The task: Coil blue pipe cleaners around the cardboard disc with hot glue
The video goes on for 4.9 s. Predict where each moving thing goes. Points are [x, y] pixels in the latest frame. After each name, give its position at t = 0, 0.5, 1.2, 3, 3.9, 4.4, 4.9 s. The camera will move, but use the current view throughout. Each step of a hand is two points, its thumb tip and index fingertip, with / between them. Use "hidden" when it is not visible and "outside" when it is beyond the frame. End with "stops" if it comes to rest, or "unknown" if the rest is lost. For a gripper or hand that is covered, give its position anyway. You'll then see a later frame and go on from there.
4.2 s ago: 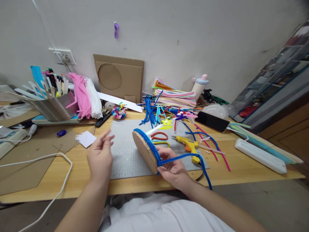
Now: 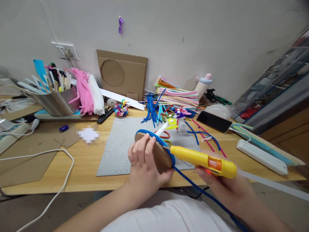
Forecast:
round cardboard disc with blue rim and flower stem: [156, 151] [156, 151] [154, 149] [151, 148] [152, 149] [155, 150] [155, 150]
long blue pipe cleaner: [212, 197] [213, 197] [212, 195] [218, 187] [235, 172] [222, 151] [229, 105]
yellow hot glue gun: [205, 160] [206, 163] [204, 164] [199, 138] [186, 139] stops
left hand: [167, 164]/[153, 139] [166, 163]/[152, 138] [162, 161]/[147, 134] [160, 159]/[144, 133] [161, 161]/[145, 134] [164, 163]/[149, 136] [165, 164]/[151, 137]
right hand: [196, 167]/[195, 169] [197, 169]/[198, 174] [196, 170]/[195, 173] [197, 140]/[193, 141] [227, 176]/[205, 176] [183, 135]/[171, 136] [175, 123]/[167, 129]

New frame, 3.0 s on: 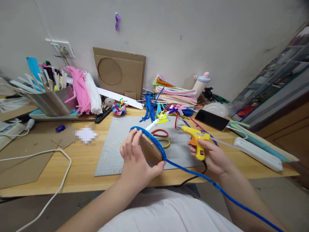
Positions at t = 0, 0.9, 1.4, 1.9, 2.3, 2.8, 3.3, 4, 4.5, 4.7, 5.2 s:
long blue pipe cleaner: [216, 185] [232, 170] [219, 150] [227, 103] [221, 87] [218, 83] [220, 95] [212, 84] [222, 124] [219, 106] [219, 121]
yellow hot glue gun: [197, 137] [185, 138] stops
left hand: [158, 158]/[142, 132] [160, 160]/[143, 133] [163, 162]/[147, 135] [164, 163]/[149, 136] [164, 163]/[150, 136] [163, 162]/[149, 137] [163, 163]/[157, 142] [161, 163]/[152, 141] stops
right hand: [196, 138]/[192, 139] [225, 174]/[202, 174] [181, 134]/[169, 135] [173, 122]/[165, 128] [160, 123]/[157, 135] [154, 124]/[153, 135] [149, 126]/[145, 129] [158, 138]/[159, 137] [158, 146]/[156, 141] [161, 153]/[156, 141] [164, 158]/[157, 140]

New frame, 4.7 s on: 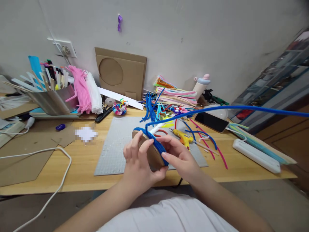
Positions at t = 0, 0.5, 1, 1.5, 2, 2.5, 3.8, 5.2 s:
round cardboard disc with blue rim and flower stem: [152, 151] [152, 150] [151, 150] [151, 150] [151, 151] [152, 155] [147, 149] [144, 147]
long blue pipe cleaner: [220, 108] [220, 122] [220, 118] [223, 115] [222, 123] [225, 163] [209, 196] [191, 188]
left hand: [160, 162]/[152, 141] [160, 161]/[151, 140] [160, 161]/[151, 140] [159, 161]/[151, 140] [159, 162]/[151, 142] [162, 172]/[153, 156] [155, 164]/[132, 132] [155, 160]/[132, 133]
right hand: [161, 152]/[157, 141] [164, 158]/[157, 140] [165, 159]/[159, 142] [162, 153]/[157, 142] [161, 151]/[157, 145] [166, 161]/[156, 151] [161, 168]/[155, 160] [187, 142]/[191, 146]

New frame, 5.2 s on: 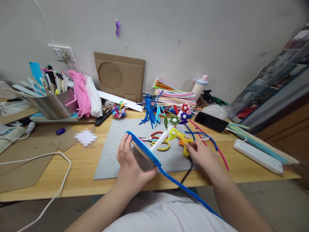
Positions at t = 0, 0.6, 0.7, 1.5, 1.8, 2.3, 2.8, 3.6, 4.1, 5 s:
round cardboard disc with blue rim and flower stem: [143, 151] [143, 151] [145, 151] [147, 149] [151, 151] [151, 150] [150, 150] [148, 148] stops
yellow hot glue gun: [185, 141] [198, 135] [200, 136] [223, 140] [188, 152] [186, 155] [186, 156] [188, 158] [192, 161] [193, 165]
left hand: [155, 163]/[131, 137] [156, 163]/[132, 136] [156, 164]/[133, 136] [159, 163]/[134, 134] [163, 166]/[138, 135] [163, 166]/[139, 135] [163, 165]/[139, 135] [162, 162]/[135, 133] [161, 161]/[134, 132] [159, 161]/[134, 132]
right hand: [187, 144]/[191, 148] [197, 144]/[197, 143] [201, 144]/[199, 142] [209, 146]/[204, 142] [180, 158]/[181, 159] [179, 159]/[182, 162] [180, 160]/[185, 166] [181, 161]/[189, 169] [184, 165]/[191, 172] [188, 170]/[193, 174]

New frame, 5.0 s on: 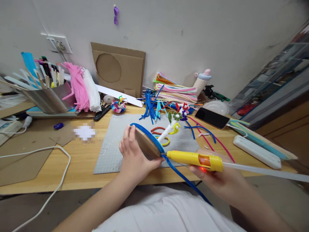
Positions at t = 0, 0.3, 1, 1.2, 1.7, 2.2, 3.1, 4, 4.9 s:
long blue pipe cleaner: [188, 182] [189, 182] [190, 182] [190, 182] [231, 171] [200, 76] [189, 70] [124, 86] [124, 82]
yellow hot glue gun: hidden hidden [191, 145] [199, 147] stops
left hand: [159, 156]/[133, 127] [159, 156]/[134, 127] [159, 156]/[132, 127] [158, 156]/[132, 127] [160, 155]/[135, 126] [162, 157]/[137, 127] [162, 159]/[138, 129] [162, 159]/[144, 131] [158, 152]/[143, 128]
right hand: [188, 165]/[193, 169] [188, 168]/[197, 175] [195, 148]/[195, 151] [194, 153]/[192, 152] [215, 179]/[196, 182] [164, 122]/[159, 128] [149, 122]/[147, 129] [148, 128]/[141, 120] [159, 143]/[155, 136]

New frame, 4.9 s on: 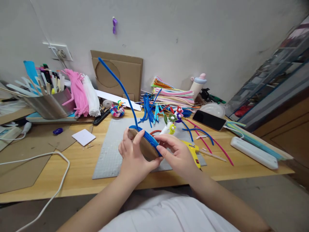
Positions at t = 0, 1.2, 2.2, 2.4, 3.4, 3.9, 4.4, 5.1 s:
round cardboard disc with blue rim and flower stem: [145, 144] [146, 147] [141, 144] [140, 143] [153, 148] [151, 147] [146, 152] [140, 154]
long blue pipe cleaner: [123, 88] [134, 89] [113, 94] [111, 93] [203, 88] [213, 98] [203, 119] [225, 142]
left hand: [157, 156]/[142, 132] [158, 159]/[146, 138] [153, 154]/[134, 131] [152, 152]/[134, 131] [140, 149]/[127, 135] [141, 152]/[139, 147] [136, 156]/[137, 149] [154, 159]/[130, 139]
right hand: [158, 147]/[153, 140] [156, 148]/[156, 149] [162, 164]/[154, 149] [158, 163]/[149, 150] [169, 148]/[164, 138] [169, 145]/[164, 137] [163, 149]/[159, 148] [157, 160]/[153, 154]

